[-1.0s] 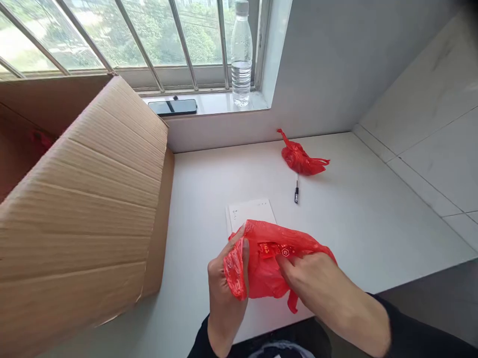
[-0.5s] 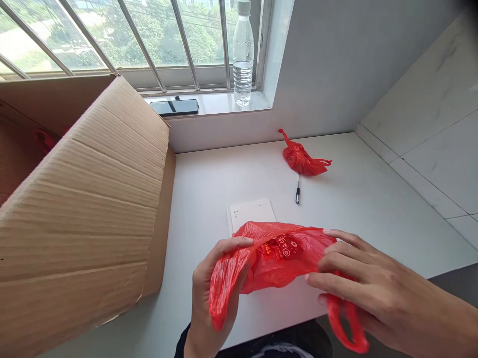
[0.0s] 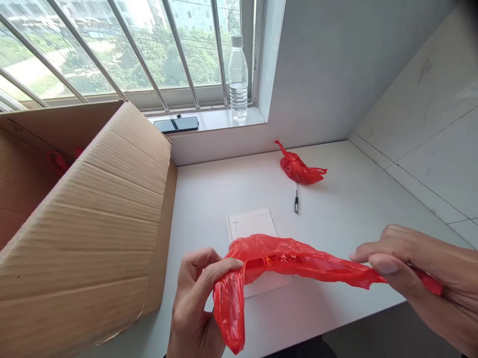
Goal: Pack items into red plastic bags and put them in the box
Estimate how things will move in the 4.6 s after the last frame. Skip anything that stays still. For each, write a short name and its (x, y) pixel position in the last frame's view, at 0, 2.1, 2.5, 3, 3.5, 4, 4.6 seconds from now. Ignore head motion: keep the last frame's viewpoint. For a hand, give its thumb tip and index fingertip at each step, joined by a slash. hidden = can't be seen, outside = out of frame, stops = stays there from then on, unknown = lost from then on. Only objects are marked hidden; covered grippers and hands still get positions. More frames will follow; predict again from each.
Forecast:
red plastic bag with snack packets: (278, 259) (294, 257) (274, 259) (269, 265) (265, 260) stops
right hand: (372, 265)/(358, 269) (328, 234)/(303, 245) (299, 249)/(297, 251) (271, 237)/(258, 239) (292, 234)/(289, 240) (287, 262)/(280, 244) (278, 265)/(266, 244)

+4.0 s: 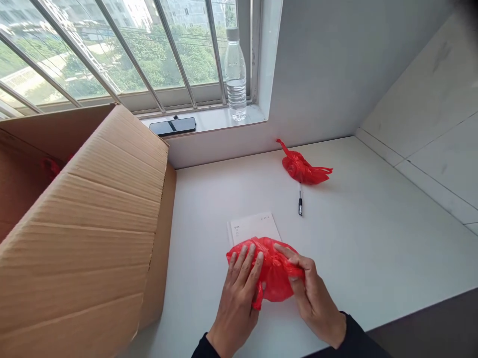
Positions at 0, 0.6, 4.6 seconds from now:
left hand: (253, 282)/(263, 257) (252, 283)/(263, 258) (232, 255)/(241, 235)
right hand: (293, 273)/(285, 253) (283, 274)/(270, 252) (309, 178)/(305, 177)

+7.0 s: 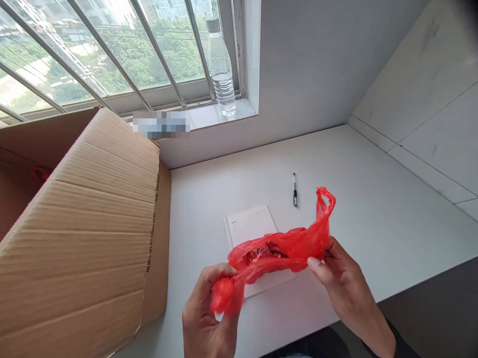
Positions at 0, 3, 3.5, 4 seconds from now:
red plastic bag with snack packets: (273, 255) (264, 286) (283, 280) (259, 272)
left hand: (240, 276)/(235, 279) (252, 282)/(251, 260) (274, 305)/(253, 270) (218, 280)/(200, 260)

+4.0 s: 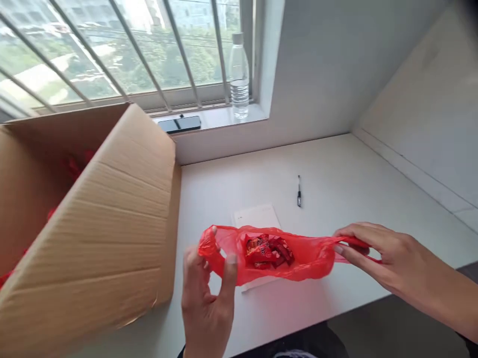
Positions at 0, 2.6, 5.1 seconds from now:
red plastic bag with snack packets: (270, 254) (289, 289) (259, 283)
left hand: (234, 257)/(221, 237) (284, 264)/(284, 267) (264, 298)/(258, 244)
right hand: (341, 246)/(337, 249) (301, 275)/(283, 242) (260, 263)/(251, 266)

